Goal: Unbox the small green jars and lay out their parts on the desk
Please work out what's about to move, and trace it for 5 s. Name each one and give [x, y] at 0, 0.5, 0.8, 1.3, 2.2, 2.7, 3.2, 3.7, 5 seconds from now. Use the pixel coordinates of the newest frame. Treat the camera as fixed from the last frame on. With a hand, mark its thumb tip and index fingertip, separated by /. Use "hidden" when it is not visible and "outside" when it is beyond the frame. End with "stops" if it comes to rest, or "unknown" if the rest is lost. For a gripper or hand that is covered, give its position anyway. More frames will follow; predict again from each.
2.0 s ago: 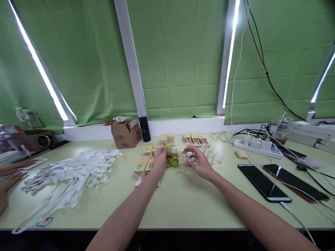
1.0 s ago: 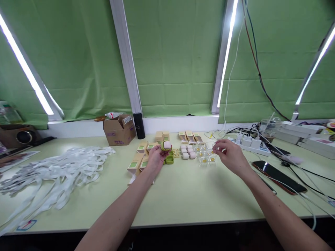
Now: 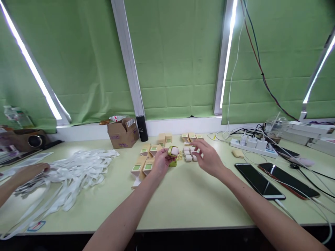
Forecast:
green jar shell: [172, 151] [176, 158] [177, 155] [180, 156] [175, 155] [185, 153] [183, 155] [176, 156] [176, 155]
white inner pot: [175, 151] [180, 157] [183, 152] [182, 152] [183, 156] stops
left hand: [172, 152]/[171, 151] [177, 156]/[176, 158] [177, 151]/[175, 151] [181, 155]/[180, 149] [179, 157]/[180, 149] [173, 156]/[177, 147] [175, 161]/[180, 149] [180, 156]/[180, 150] [178, 157]/[182, 154]
right hand: [196, 152]/[190, 147] [182, 162]/[178, 152] [181, 158]/[181, 151] [181, 158]/[181, 151] [185, 159]/[181, 152] [189, 150]/[188, 151] [187, 151]/[186, 152] [186, 158]/[181, 151] [185, 158]/[180, 154]

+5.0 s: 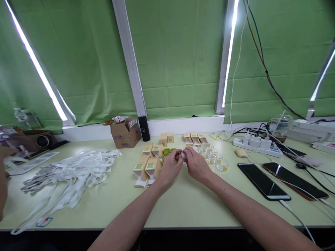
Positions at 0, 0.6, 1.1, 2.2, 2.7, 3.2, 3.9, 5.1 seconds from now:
green jar shell: [178, 154] [179, 154] [177, 150] [176, 149] [178, 150] [178, 150] [178, 148] [186, 153]
white inner pot: [184, 155] [186, 153] [193, 145] [197, 149] [198, 160] [199, 161] hidden hidden
left hand: [180, 157]/[184, 153] [184, 157]/[183, 151] [177, 149]/[176, 145] [177, 150]/[174, 144] [178, 150]/[175, 145] [178, 151]/[175, 145] [179, 152]/[174, 144] [181, 154]/[181, 149]
right hand: [186, 158]/[181, 153] [186, 156]/[185, 152] [197, 144]/[194, 145] [199, 153]/[196, 147] [205, 162]/[198, 160] [205, 164]/[199, 163] [191, 154]/[189, 148] [185, 159]/[187, 149]

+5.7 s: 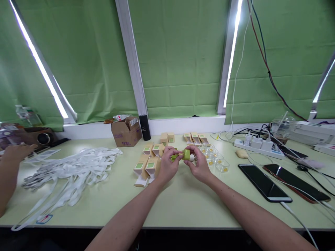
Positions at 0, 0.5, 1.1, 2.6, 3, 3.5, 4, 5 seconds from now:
green jar shell: [186, 154] [185, 156] [184, 155] [182, 156] [182, 155] [182, 154] [175, 148] [172, 147]
small gold clasp: [180, 154] [180, 156] hidden [184, 156] [185, 155] [185, 155] [186, 155] [184, 162]
left hand: [181, 155]/[182, 154] [182, 157]/[183, 157] [182, 155]/[182, 148] [184, 161]/[186, 152] [183, 159]/[185, 150] [182, 158]/[184, 150] [175, 153]/[174, 144] [174, 149]/[171, 144]
right hand: [186, 160]/[186, 151] [186, 162]/[186, 152] [186, 161]/[183, 151] [190, 155]/[186, 157] [190, 154]/[187, 156] [190, 154]/[187, 156] [189, 155]/[187, 157] [186, 162]/[185, 164]

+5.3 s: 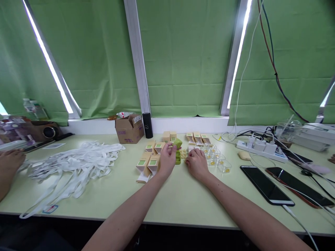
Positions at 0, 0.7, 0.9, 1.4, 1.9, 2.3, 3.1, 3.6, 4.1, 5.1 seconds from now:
green jar shell: [176, 144] [175, 145] [174, 143] [177, 152] [179, 166] stops
left hand: [177, 145]/[175, 147] [173, 143]/[174, 148] [172, 142]/[172, 146] [177, 157]/[179, 159] [177, 170]/[178, 175] [177, 171]/[177, 174] [177, 170]/[177, 174] [174, 162]/[176, 162] [167, 141]/[169, 138] [173, 141]/[174, 135]
right hand: [187, 160]/[186, 162] [188, 159]/[188, 161] [193, 155]/[192, 157] [191, 159]/[188, 160] [187, 160]/[187, 162] [188, 160]/[188, 161] [188, 160]/[188, 161] [189, 158]/[189, 161] [184, 174]/[185, 173] [180, 193]/[183, 190]

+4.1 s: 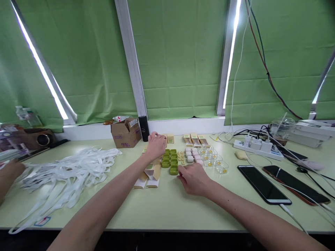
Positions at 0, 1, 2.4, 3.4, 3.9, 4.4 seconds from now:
small kraft carton: [171, 139] [173, 139] [182, 150] [177, 155] [183, 158] [184, 160]
left hand: [164, 144]/[166, 141] [171, 143]/[172, 138] [174, 146]/[171, 142] [177, 156]/[173, 146] [176, 163]/[183, 153] [178, 164]/[186, 155]
right hand: [181, 178]/[182, 177] [177, 197]/[181, 194] [185, 155]/[183, 148] [195, 153]/[191, 149] [185, 162]/[185, 150] [186, 165]/[186, 149]

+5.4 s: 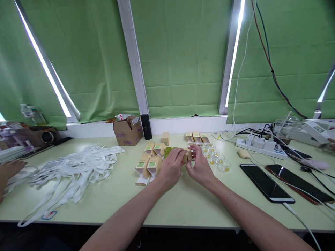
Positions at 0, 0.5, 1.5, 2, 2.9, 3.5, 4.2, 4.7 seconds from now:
green jar with clear cover: hidden hidden [183, 152] [182, 151] [186, 152] [189, 152] [190, 156] [189, 156]
left hand: [180, 162]/[188, 152] [178, 160]/[182, 148] [179, 160]/[182, 145] [178, 158]/[179, 143] [181, 160]/[189, 148] [178, 158]/[186, 146] stops
right hand: [188, 162]/[189, 146] [191, 156]/[194, 144] [198, 156]/[190, 150] [193, 156]/[189, 154] [189, 155]/[188, 155] [193, 151]/[193, 152] [189, 156]/[194, 159] [187, 155]/[190, 158]

